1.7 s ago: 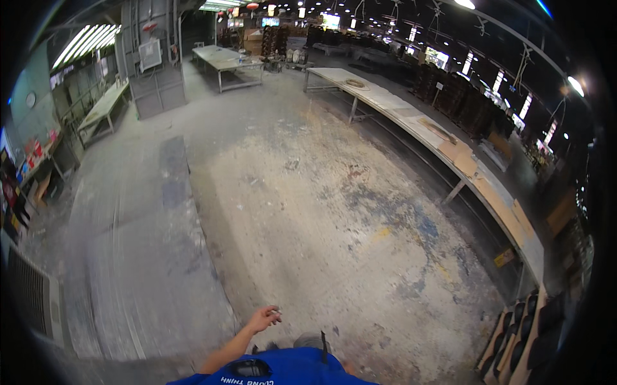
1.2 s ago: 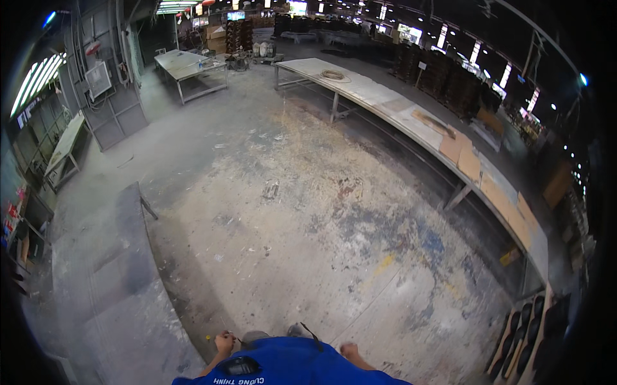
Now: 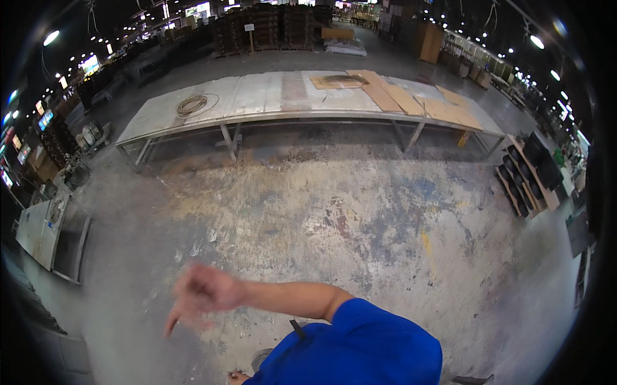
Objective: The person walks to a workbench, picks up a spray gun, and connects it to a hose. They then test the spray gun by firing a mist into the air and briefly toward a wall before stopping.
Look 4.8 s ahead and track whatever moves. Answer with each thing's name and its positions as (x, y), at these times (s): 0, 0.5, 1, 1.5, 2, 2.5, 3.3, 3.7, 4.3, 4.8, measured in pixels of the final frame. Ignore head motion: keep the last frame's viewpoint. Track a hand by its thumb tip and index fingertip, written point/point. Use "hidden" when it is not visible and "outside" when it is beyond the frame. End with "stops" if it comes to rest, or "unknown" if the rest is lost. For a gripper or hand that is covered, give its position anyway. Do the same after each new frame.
thin metal needle rod: hidden (116, 285) hidden hidden hidden hidden (63, 164) (56, 165) (53, 171) (52, 173)
left hand: (233, 363)/(229, 362) (139, 288)/(139, 289) (111, 221)/(111, 222) (87, 220)/(88, 223) (84, 209)/(85, 213) (85, 201)/(86, 202) (63, 164)/(64, 165) (56, 165)/(56, 166) (53, 170)/(54, 169) (52, 170)/(53, 170)

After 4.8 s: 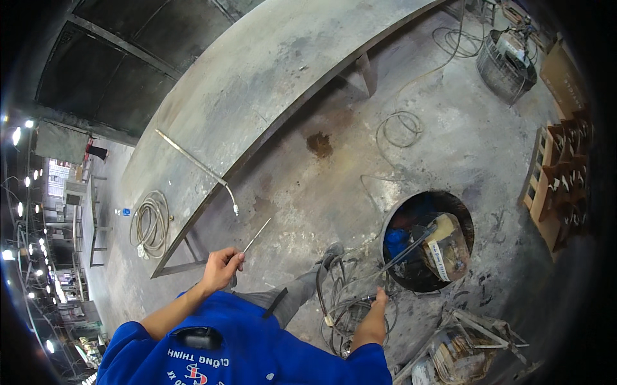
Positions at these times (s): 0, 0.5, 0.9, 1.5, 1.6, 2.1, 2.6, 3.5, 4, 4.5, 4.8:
grey metal spray gun with hoses: (382, 281) (420, 301) (413, 372) (102, 256) (87, 245) (95, 202) (96, 200) (97, 209) (96, 208) (104, 206) (113, 197)
thin metal needle rod: (254, 240) (250, 233) (214, 235) (111, 257) (106, 259) (93, 247) (90, 240) (93, 241) (94, 243) (101, 232) (104, 225)
left hand: (242, 255)/(241, 264) (236, 248)/(237, 252) (196, 247)/(201, 249) (107, 254)/(107, 252) (103, 254)/(102, 252) (88, 255)/(92, 256) (91, 251)/(89, 253) (96, 248)/(92, 249) (97, 248)/(92, 250) (103, 234)/(99, 236) (104, 229)/(103, 231)
right hand: (378, 286)/(381, 293) (415, 293)/(417, 306) (413, 364)/(414, 370) (106, 258)/(110, 251) (92, 250)/(94, 242) (102, 215)/(93, 202) (107, 215)/(97, 201) (106, 219)/(99, 207) (106, 219)/(100, 208) (113, 217)/(107, 206) (121, 211)/(115, 194)

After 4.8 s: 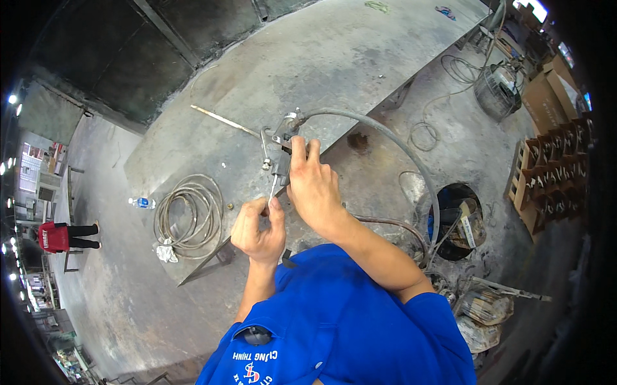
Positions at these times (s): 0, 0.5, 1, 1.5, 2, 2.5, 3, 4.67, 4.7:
grey metal spray gun with hoses: (281, 149) (277, 150) (261, 153) (283, 135) (292, 106) (296, 85) (286, 86) (259, 95) (259, 94)
small metal adjustment knob: (381, 76) (381, 76) (381, 76) (381, 76) (383, 82) (363, 66) (308, 71) (268, 88) (268, 88)
left hand: (270, 198)/(269, 201) (265, 187)/(266, 193) (248, 181)/(251, 171) (303, 164)/(306, 158) (308, 113)/(308, 119) (315, 91)/(314, 96) (296, 99)/(297, 98) (266, 112)/(268, 111) (266, 112)/(268, 111)
right hand: (297, 171)/(300, 144) (292, 170)/(298, 145) (267, 174)/(278, 144) (281, 137)/(292, 130) (380, 84)/(387, 87) (359, 69)/(359, 71) (306, 78)/(307, 73) (273, 94)/(274, 85) (273, 94)/(274, 85)

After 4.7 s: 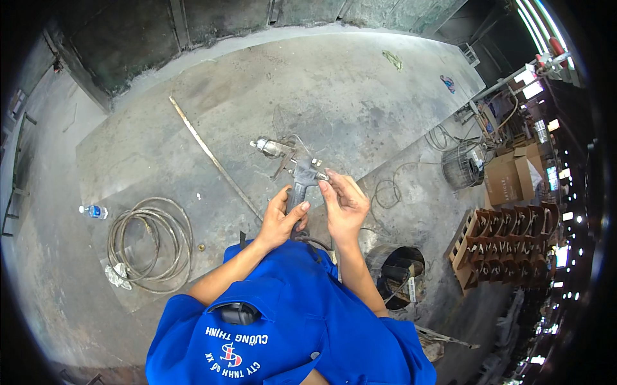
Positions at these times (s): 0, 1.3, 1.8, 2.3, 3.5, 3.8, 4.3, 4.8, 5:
grey metal spray gun with hoses: (301, 171) (304, 173) (323, 171) (292, 179) (300, 182) (309, 183) (311, 186) (332, 214) (360, 232)
small metal adjustment knob: (323, 177) (324, 184) (346, 178) (318, 184) (324, 193) (331, 189) (333, 193) hidden hidden
left hand: (308, 202)/(306, 196) (311, 211)/(309, 200) (325, 208)/(325, 190) (305, 212)/(302, 204) (309, 215)/(309, 201) (316, 216)/(314, 206) (318, 220)/(316, 212) (333, 243)/(331, 241) (355, 260)/(352, 259)
right hand: (323, 184)/(328, 173) (326, 185)/(326, 191) (344, 178)/(337, 189) (323, 189)/(319, 193) (325, 192)/(328, 195) (332, 188)/(334, 196) (332, 192)/(334, 199) (349, 220)/(347, 230) (382, 241)/(376, 251)

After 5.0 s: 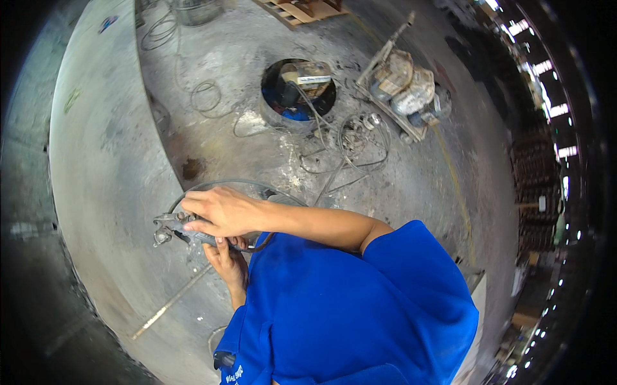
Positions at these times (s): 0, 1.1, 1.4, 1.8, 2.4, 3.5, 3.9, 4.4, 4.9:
grey metal spray gun with hoses: (185, 229) (282, 142) (280, 145) (273, 138) (246, 167) (232, 140) (228, 144) (244, 127) (284, 67)
left hand: (217, 235)/(220, 232) (297, 145)/(300, 154) (304, 145)/(306, 153) (297, 143)/(297, 145) (276, 165)/(272, 167) (274, 179)/(269, 175) (273, 180)/(268, 172) (284, 157)/(276, 152) (281, 77)/(275, 82)
right hand: (184, 223)/(203, 217) (373, 156)/(373, 161) (366, 147)/(366, 150) (295, 137)/(293, 130) (261, 172)/(260, 172) (235, 129)/(224, 163) (233, 130)/(223, 166) (238, 129)/(239, 147) (279, 66)/(285, 72)

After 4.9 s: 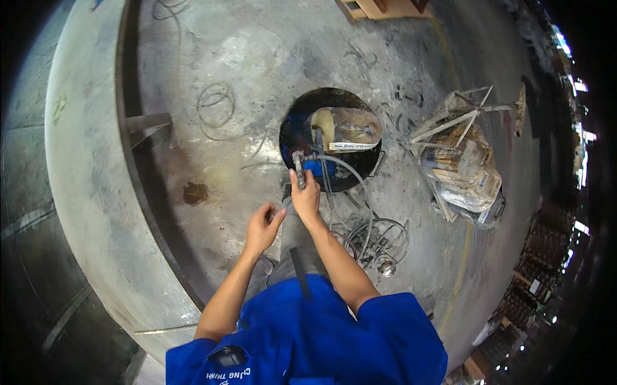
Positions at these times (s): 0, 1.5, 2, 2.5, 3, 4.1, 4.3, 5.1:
grey metal spray gun with hoses: (300, 168) (318, 145) (317, 143) (317, 142) (317, 141) (338, 141) stops
left hand: (284, 213)/(276, 214) (315, 151)/(308, 159) (314, 150)/(309, 156) (316, 150)/(311, 153) (317, 147)/(312, 151) (253, 242)/(248, 242) (257, 247)/(250, 243) (259, 247)/(253, 242)
right hand: (291, 172)/(301, 174) (312, 158)/(317, 159) (313, 155)/(318, 156) (314, 154)/(320, 156) (315, 150)/(319, 155) (331, 142)/(334, 150) stops

